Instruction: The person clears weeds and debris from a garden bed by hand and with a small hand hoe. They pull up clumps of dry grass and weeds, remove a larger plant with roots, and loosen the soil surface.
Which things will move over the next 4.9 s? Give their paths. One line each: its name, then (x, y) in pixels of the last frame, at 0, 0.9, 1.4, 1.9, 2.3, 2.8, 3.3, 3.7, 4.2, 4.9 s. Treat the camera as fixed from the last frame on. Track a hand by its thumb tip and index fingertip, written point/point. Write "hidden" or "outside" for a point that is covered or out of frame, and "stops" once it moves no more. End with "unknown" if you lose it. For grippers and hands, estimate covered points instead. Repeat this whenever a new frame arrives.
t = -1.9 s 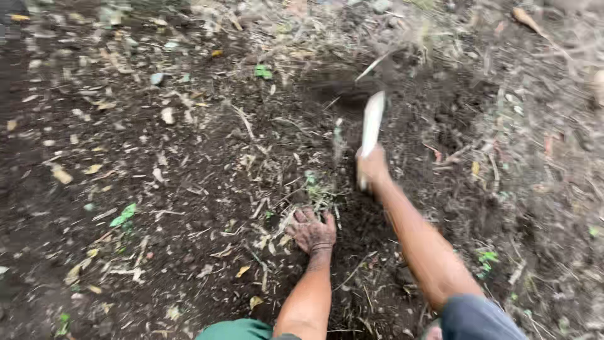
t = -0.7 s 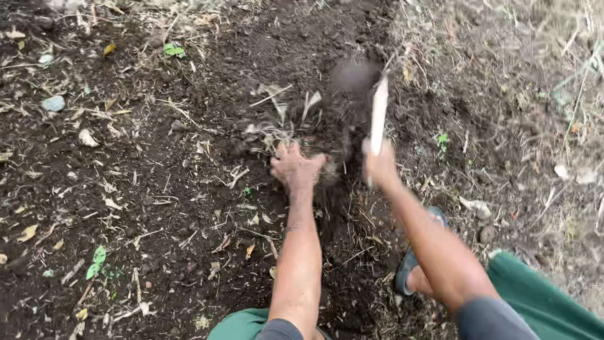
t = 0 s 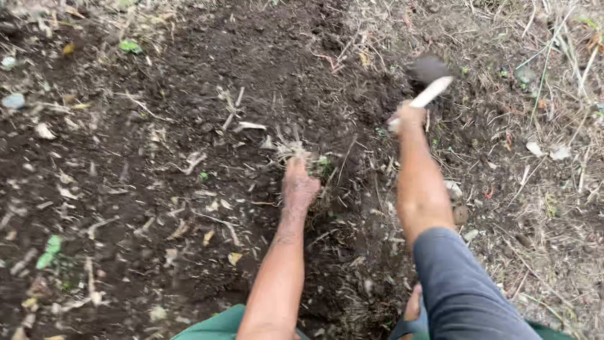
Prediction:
small hand hoe with white handle: (429, 92) (484, 108) (415, 117) (453, 130) (392, 164) (326, 118) (339, 130) (437, 188) (454, 127) (575, 226)
clump of dry grass and weeds: (296, 153) (277, 167) (274, 170) (389, 190) (280, 162) (230, 198) (273, 195) (404, 198) (357, 167) (489, 203)
left hand: (310, 179)/(304, 151) (323, 187)/(294, 157) (316, 181)/(289, 165) (396, 211)/(398, 207) (300, 165)/(285, 172) (253, 183)/(238, 195) (311, 193)/(270, 192) (412, 212)/(402, 199) (400, 189)/(362, 169) (479, 213)/(491, 194)
right hand: (392, 111)/(391, 116) (446, 128)/(442, 131) (390, 151)/(389, 150) (436, 166)/(438, 167) (393, 201)/(397, 201) (314, 160)/(318, 160) (341, 170)/(349, 166) (457, 214)/(460, 212) (450, 158)/(448, 159) (539, 239)/(533, 241)

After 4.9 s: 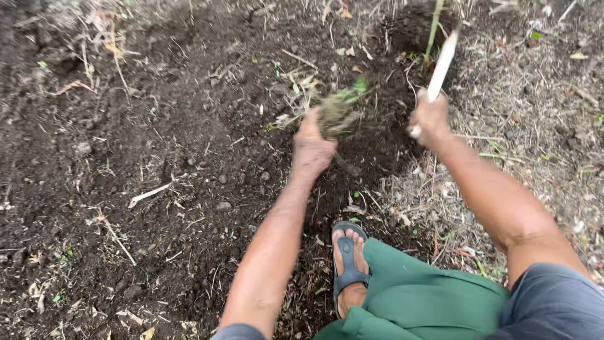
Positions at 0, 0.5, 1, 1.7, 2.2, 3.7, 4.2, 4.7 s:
small hand hoe with white handle: (442, 64) (341, 51) (92, 223) (157, 203) (176, 177) (180, 175) (183, 169) (187, 173)
clump of dry grass and weeds: (338, 110) (265, 125) (257, 121) (248, 188) (398, 107) (556, 136) (450, 131) (360, 122)
left hand: (327, 134)/(325, 105) (282, 144)/(272, 139) (138, 234)/(124, 230) (183, 212)/(164, 216) (198, 194)/(182, 197) (203, 195)/(188, 199) (203, 191)/(187, 194) (206, 193)/(189, 193)
right hand: (415, 104)/(417, 108) (338, 114)/(348, 103) (284, 194)/(246, 175) (276, 243)/(238, 244) (393, 168)/(383, 140) (555, 135)/(581, 121) (431, 163)/(453, 132) (359, 145)/(363, 108)

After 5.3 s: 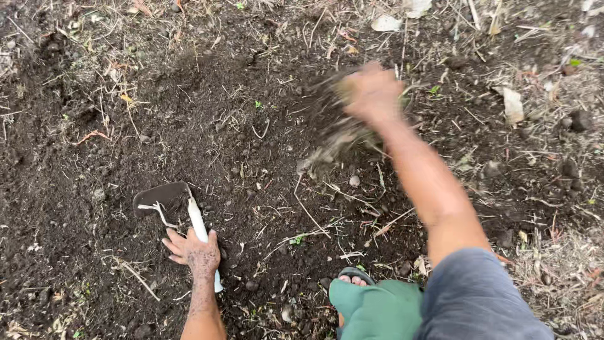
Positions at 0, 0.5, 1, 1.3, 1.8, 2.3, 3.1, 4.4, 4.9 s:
small hand hoe with white handle: (194, 215) (185, 145) (214, 83) (281, 102) (292, 156) (295, 170) (295, 166) (300, 164) (294, 167)
clump of dry grass and weeds: (342, 118) (412, 165) (560, 278) (551, 320) (493, 286) (510, 313) (502, 284) (501, 320) outside
left hand: (213, 233)/(197, 232) (197, 169)/(164, 165) (224, 114)/(204, 106) (278, 132)/(262, 120) (288, 182)/(271, 170) (294, 195)/(278, 186) (293, 192)/(278, 184) stops
right hand: (355, 101)/(349, 93) (327, 194)/(297, 185) (565, 265)/(585, 266) (553, 312)/outside (515, 254)/(566, 252) (516, 311)/(541, 300) (527, 290)/(528, 272) (514, 301)/(537, 290) outside

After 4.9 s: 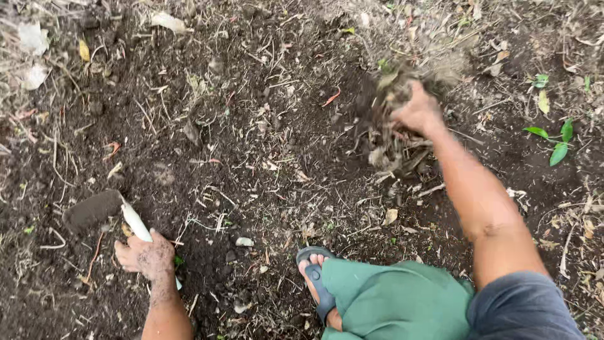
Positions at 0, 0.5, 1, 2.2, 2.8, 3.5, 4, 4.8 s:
small hand hoe with white handle: (131, 218) (132, 217) (133, 215) (134, 211) (137, 190) (169, 196) (171, 199) (174, 201)
clump of dry grass and weeds: (398, 113) (345, 145) (413, 102) (325, 171) (320, 173) (330, 147) (320, 155) (309, 130)
left hand: (153, 232)/(137, 240) (155, 230)/(138, 238) (155, 230)/(132, 234) (155, 227)/(135, 235) (165, 197)/(156, 209) (189, 214)/(171, 218) (192, 218)/(176, 221) (193, 218)/(177, 223)
right hand: (395, 116)/(404, 84) (337, 183)/(313, 148) (432, 89)/(442, 60) (327, 158)/(330, 155) (319, 169)/(320, 138) (349, 127)/(359, 97) (342, 161)/(328, 149) (317, 163)/(304, 161)

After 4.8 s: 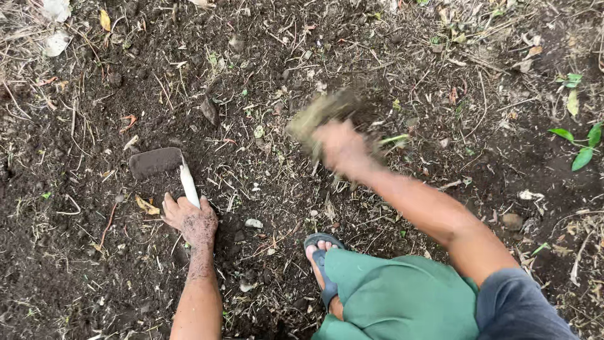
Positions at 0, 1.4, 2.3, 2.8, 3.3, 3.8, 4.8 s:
small hand hoe with white handle: (186, 179) (183, 178) (209, 171) (214, 176) (182, 163) (171, 148) (171, 148)
clump of dry grass and weeds: (326, 118) (331, 182) (340, 124) (335, 188) (360, 165) (351, 208) outside
left hand: (203, 199)/(187, 202) (202, 197)/(185, 199) (224, 195)/(206, 195) (226, 195)/(207, 196) (205, 188)/(190, 191) (229, 119)/(212, 97) unknown
right hand: (332, 151)/(319, 148) (361, 197)/(349, 175) (358, 151)/(373, 132) (328, 207)/(325, 171) (376, 175)/(373, 161) (357, 201)/(345, 198) unknown

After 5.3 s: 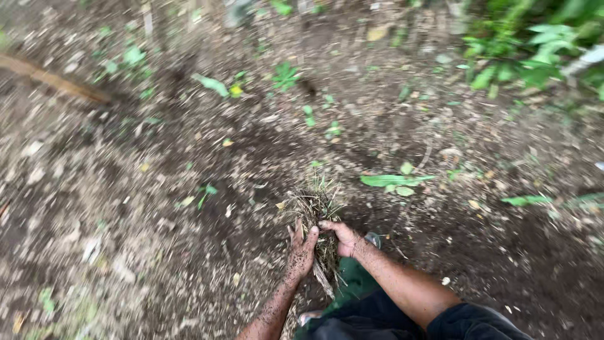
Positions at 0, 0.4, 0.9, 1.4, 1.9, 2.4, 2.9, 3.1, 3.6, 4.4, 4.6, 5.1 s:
clump of dry grass and weeds: (317, 215) (446, 181) (571, 183) outside hidden hidden hidden hidden hidden hidden hidden hidden
left hand: (318, 228)/(297, 219) (429, 156)/(423, 155) (442, 130)/(442, 133) (524, 89)/(518, 93) (528, 81)/(514, 88) (440, 109)/(433, 110) (315, 239)/(318, 236) (281, 272)/(280, 266) (157, 308)/(159, 303) outside outside outside
right hand: (321, 223)/(317, 224) (461, 175)/(454, 181) (575, 173)/(557, 180) outside outside/(596, 73) (442, 115)/(435, 113) (330, 198)/(325, 201) (285, 214)/(281, 217) (166, 244)/(165, 248) outside outside/(50, 339) (91, 339)/(87, 333)

